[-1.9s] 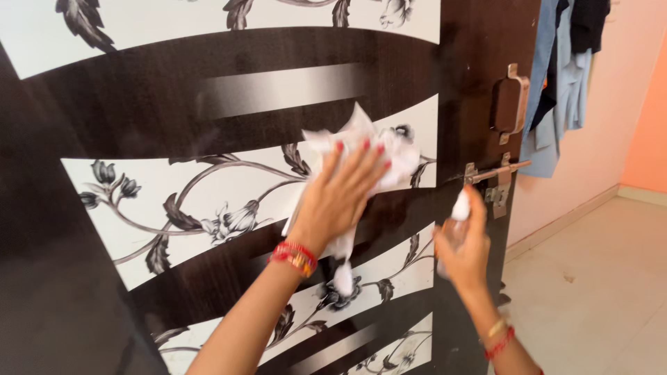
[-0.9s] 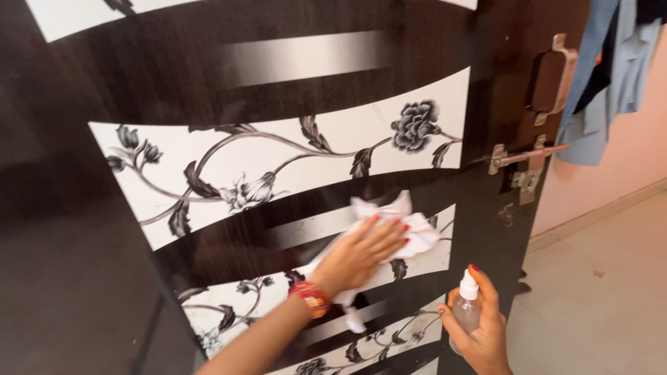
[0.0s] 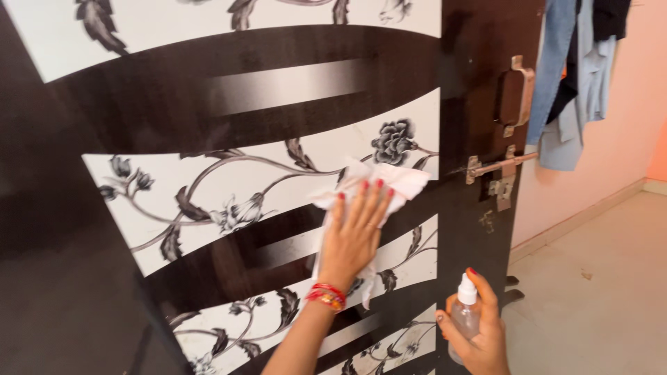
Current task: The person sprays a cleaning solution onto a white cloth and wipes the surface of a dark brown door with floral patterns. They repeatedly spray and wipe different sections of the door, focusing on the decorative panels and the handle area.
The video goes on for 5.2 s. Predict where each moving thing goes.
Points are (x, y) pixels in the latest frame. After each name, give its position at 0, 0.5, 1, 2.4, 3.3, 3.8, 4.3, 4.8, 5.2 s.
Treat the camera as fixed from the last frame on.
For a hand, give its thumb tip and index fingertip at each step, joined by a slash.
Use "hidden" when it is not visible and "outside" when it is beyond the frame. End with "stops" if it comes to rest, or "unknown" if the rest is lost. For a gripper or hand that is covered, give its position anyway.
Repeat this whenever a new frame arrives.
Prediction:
white cloth: (367, 206) (450, 241) (269, 321) (488, 222) (336, 253) (233, 352) (396, 295) outside (204, 315)
small clear spray bottle: (465, 318) (468, 322) (449, 324) (491, 285) (476, 303) (415, 344) (418, 344) (385, 353) (265, 352)
left hand: (377, 225)/(388, 187) (447, 266)/(469, 237) (281, 353)/(298, 323) (484, 237)/(500, 218) (350, 274)/(355, 243) (262, 346)/(229, 339) (399, 318)/(405, 287) (144, 367)/(93, 364) (226, 326)/(222, 290)
right hand: (442, 315)/(471, 272) (446, 321)/(472, 279) (429, 324)/(448, 282) (475, 281)/(505, 253) (459, 301)/(479, 265) (401, 348)/(409, 311) (404, 346)/(414, 308) (370, 357)/(379, 323) (251, 357)/(247, 311)

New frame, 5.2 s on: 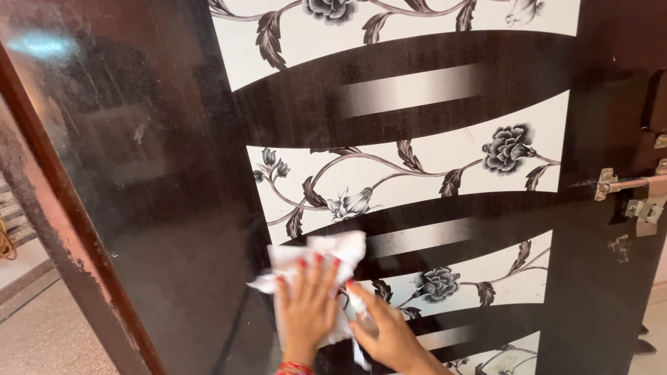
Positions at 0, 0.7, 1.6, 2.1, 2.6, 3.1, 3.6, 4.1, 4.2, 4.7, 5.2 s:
white cloth: (316, 279) (366, 205) (205, 253) (250, 255) (492, 232) (359, 95) (509, 199) (605, 144) (604, 157) (496, 160) (404, 246)
small clear spray bottle: (365, 321) (381, 322) (386, 342) (412, 341) (465, 336) (494, 262) (554, 246) (636, 195) (663, 187) (560, 198) (483, 265)
left hand: (331, 293)/(331, 262) (382, 227)/(392, 192) (234, 247)/(200, 222) (279, 243)/(246, 223) (481, 257)/(513, 228) (390, 105)/(389, 57) (515, 225)/(548, 194) (607, 168)/(640, 136) (605, 184)/(634, 156) (501, 183)/(525, 143) (414, 276)/(444, 246)
right hand: (352, 323)/(353, 282) (360, 324)/(382, 279) (363, 344)/(391, 300) (390, 344)/(419, 306) (441, 325)/(472, 293) (476, 262)/(494, 228) (533, 247)/(567, 207) (612, 192)/outside (637, 180)/outside (543, 203)/(565, 155) (472, 267)/(455, 228)

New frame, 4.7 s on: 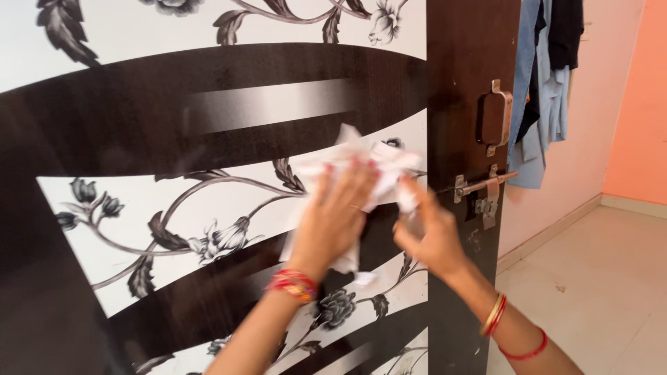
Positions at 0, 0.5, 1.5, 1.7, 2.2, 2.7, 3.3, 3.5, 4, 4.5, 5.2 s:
white cloth: (352, 185) (268, 297) (252, 355) (212, 295) (261, 372) (274, 273) (342, 206) (377, 313) (356, 160) (334, 124) (370, 188)
small clear spray bottle: (412, 217) (354, 301) (296, 347) (311, 366) (322, 371) (324, 309) (404, 256) (420, 278) (426, 292) (410, 268) (477, 220)
left hand: (360, 208)/(375, 166) (285, 331)/(313, 288) (264, 373)/(290, 337) (222, 317)/(243, 276) outside/(298, 363) (280, 305)/(303, 260) (345, 231)/(363, 192) (378, 333)/(401, 310) (363, 190)/(378, 148) (357, 150)/(372, 109) (377, 213)/(398, 174)
right hand: (399, 223)/(409, 176) (345, 304)/(322, 265) (284, 352)/(271, 312) (299, 368)/(285, 333) outside/(303, 334) (317, 312)/(303, 276) (390, 258)/(394, 218) (407, 278)/(409, 239) (417, 292)/(406, 259) (407, 272)/(395, 219) (460, 221)/(482, 169)

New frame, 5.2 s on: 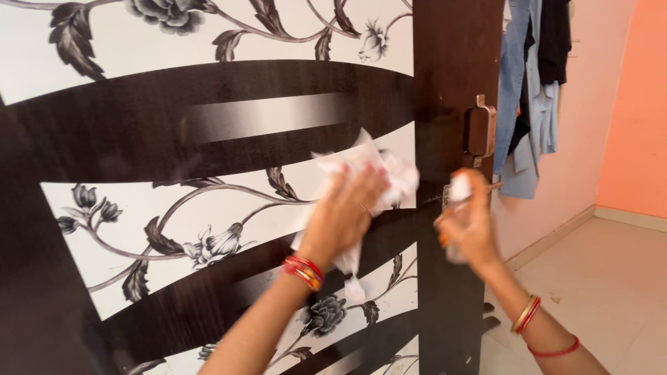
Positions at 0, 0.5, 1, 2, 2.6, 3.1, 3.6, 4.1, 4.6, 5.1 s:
white cloth: (360, 190) (338, 193) (326, 175) (330, 206) (373, 258) (194, 175) (239, 240) (277, 309) (67, 207) (138, 254)
small clear spray bottle: (457, 219) (400, 253) (448, 250) (456, 332) (424, 357) (399, 335) (340, 237) (295, 348) (305, 324) (250, 249)
left hand: (366, 212)/(385, 177) (350, 221)/(367, 183) (344, 198)/(359, 160) (323, 233)/(348, 199) (379, 275)/(397, 259) (232, 197)/(239, 153) (245, 265)/(265, 226) (277, 338)/(299, 306) (116, 224)/(100, 173) (157, 291)/(165, 244)
right hand: (442, 220)/(461, 172) (395, 250)/(397, 202) (426, 252)/(448, 197) (435, 336)/(454, 272) (406, 367)/(418, 300) (379, 340)/(397, 281) (325, 246)/(341, 195) (283, 358)/(274, 314) (287, 337)/(292, 284) (230, 258)/(246, 203)

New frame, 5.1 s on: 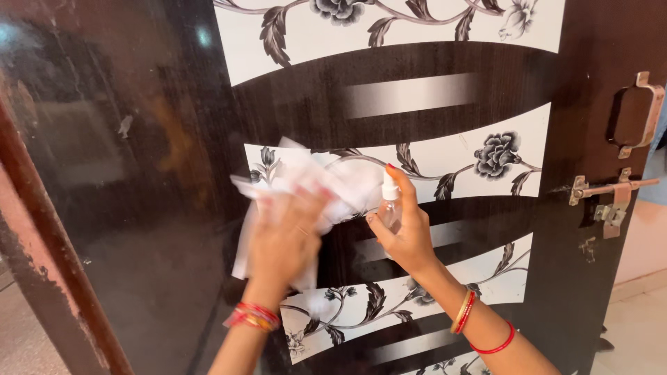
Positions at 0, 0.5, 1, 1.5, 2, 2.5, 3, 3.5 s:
white cloth: (302, 200) (343, 261) (344, 176) (349, 176) (349, 181) (353, 184) (359, 260) (470, 178)
small clear spray bottle: (389, 210) (379, 213) (370, 219) (347, 214) (328, 207) (298, 271) (294, 284) (313, 283)
left hand: (311, 231)/(322, 195) (364, 281)/(377, 252) (361, 207)/(357, 169) (339, 253)/(330, 192) (334, 228)/(313, 194) (314, 278)/(289, 250) (311, 288)/(283, 246) (332, 291)/(303, 247)
right hand: (371, 216)/(390, 170) (357, 220)/(374, 169) (348, 216)/(379, 162) (327, 208)/(366, 162) (342, 208)/(345, 163) (321, 212)/(335, 175) (344, 284)/(326, 261) (436, 200)/(456, 169)

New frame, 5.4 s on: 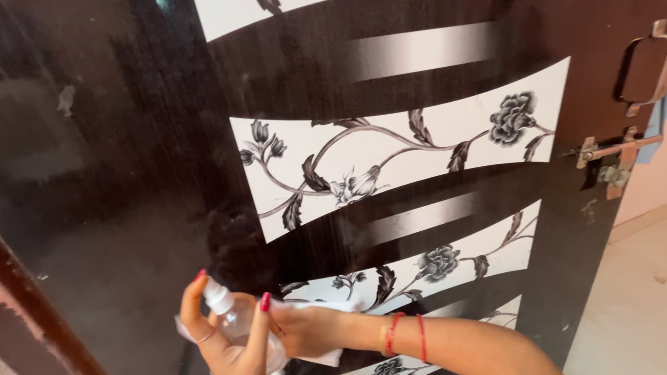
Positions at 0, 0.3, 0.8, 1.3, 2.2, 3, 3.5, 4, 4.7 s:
white cloth: (302, 325) (393, 185) (447, 244) (439, 161) (528, 208) (538, 166) (614, 125) (613, 124) (587, 109)
small clear spray bottle: (242, 325) (339, 307) (365, 307) (287, 307) (334, 295) (360, 296) (470, 263) (563, 169) (448, 203)
left hand: (269, 303)/(207, 275) (359, 301)/(330, 261) (386, 303)/(358, 262) (314, 297)/(266, 256) (357, 294)/(326, 250) (382, 295)/(357, 259) (477, 272)/(473, 225) (568, 184)/(579, 130) (466, 210)/(449, 152)
right hand: (273, 326)/(261, 315) (390, 220)/(389, 184) (434, 264)/(436, 240) (409, 188)/(422, 150) (505, 224)/(525, 195) (512, 186)/(524, 152) (593, 127)/(618, 99) (565, 150)/(594, 122) (554, 116)/(583, 79)

